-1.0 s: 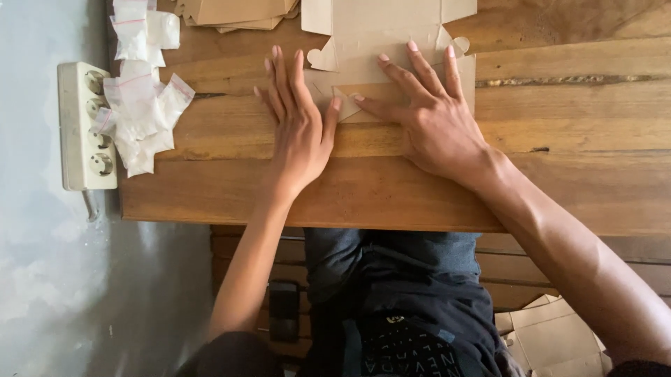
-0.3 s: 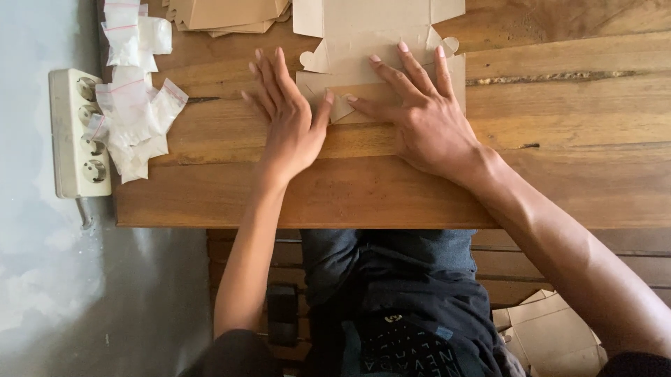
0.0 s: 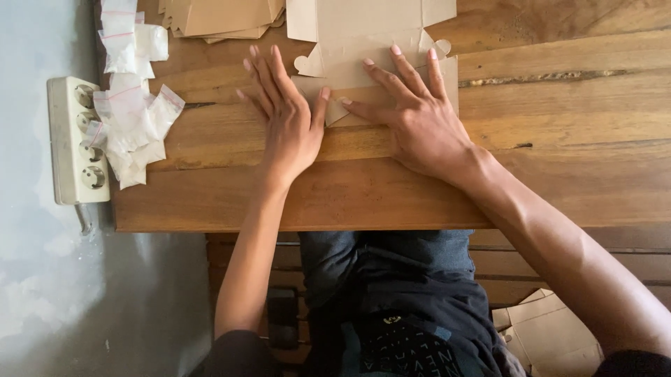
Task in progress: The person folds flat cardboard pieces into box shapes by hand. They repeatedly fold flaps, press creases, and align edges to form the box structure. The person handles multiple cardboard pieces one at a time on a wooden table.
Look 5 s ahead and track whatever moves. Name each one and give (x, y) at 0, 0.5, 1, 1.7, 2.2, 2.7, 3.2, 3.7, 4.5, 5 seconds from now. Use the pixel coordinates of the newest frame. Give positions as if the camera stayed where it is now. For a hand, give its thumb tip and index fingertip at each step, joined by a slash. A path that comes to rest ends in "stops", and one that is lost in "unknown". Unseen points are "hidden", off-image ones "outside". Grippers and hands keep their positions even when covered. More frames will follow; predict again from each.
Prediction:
die-cut brown cardboard box blank: (371, 49) (371, 49) (376, 49) (374, 52) (375, 59) (386, 103) (424, 152) (425, 149) (401, 147) (398, 141)
left hand: (326, 87)/(271, 48) (331, 105)/(274, 64) (318, 129)/(326, 112) (315, 151)/(334, 153) (328, 160)/(348, 150) (399, 215)/(409, 208) (468, 239)/(478, 204) (436, 201)/(436, 138) (397, 157)/(400, 114) (417, 171)/(414, 115)
right hand: (393, 123)/(343, 102) (401, 117)/(364, 90) (444, 132)/(449, 97) (448, 145)/(430, 123) (426, 138)/(432, 106) (550, 155)/(530, 191) (530, 154)/(517, 147) (613, 91)/(536, 115) (421, 197)/(416, 156) (433, 225)/(434, 177)

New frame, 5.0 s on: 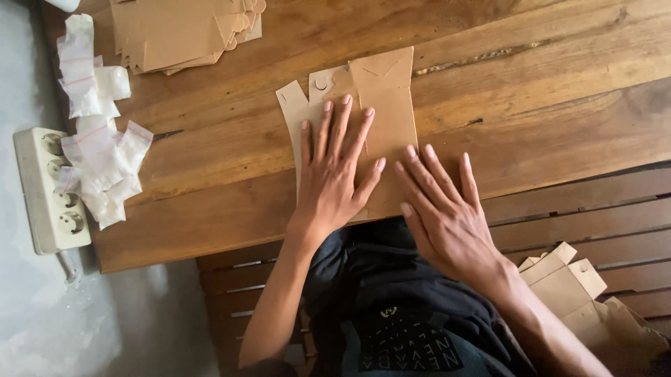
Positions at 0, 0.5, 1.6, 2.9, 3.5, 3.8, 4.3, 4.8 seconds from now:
left hand: (383, 161)/(369, 110) (382, 161)/(369, 109) (383, 160)/(368, 109) (383, 160)/(368, 110) (383, 160)/(369, 110) (383, 160)/(368, 110) (365, 151)/(318, 104) (347, 141)/(313, 99)
right hand: (404, 208)/(396, 163) (385, 102)/(409, 46) (403, 195)/(405, 145) (411, 171)/(445, 116) (409, 75)/(450, 21) (409, 94)/(449, 36) (406, 151)/(444, 88) (414, 154)/(415, 113)

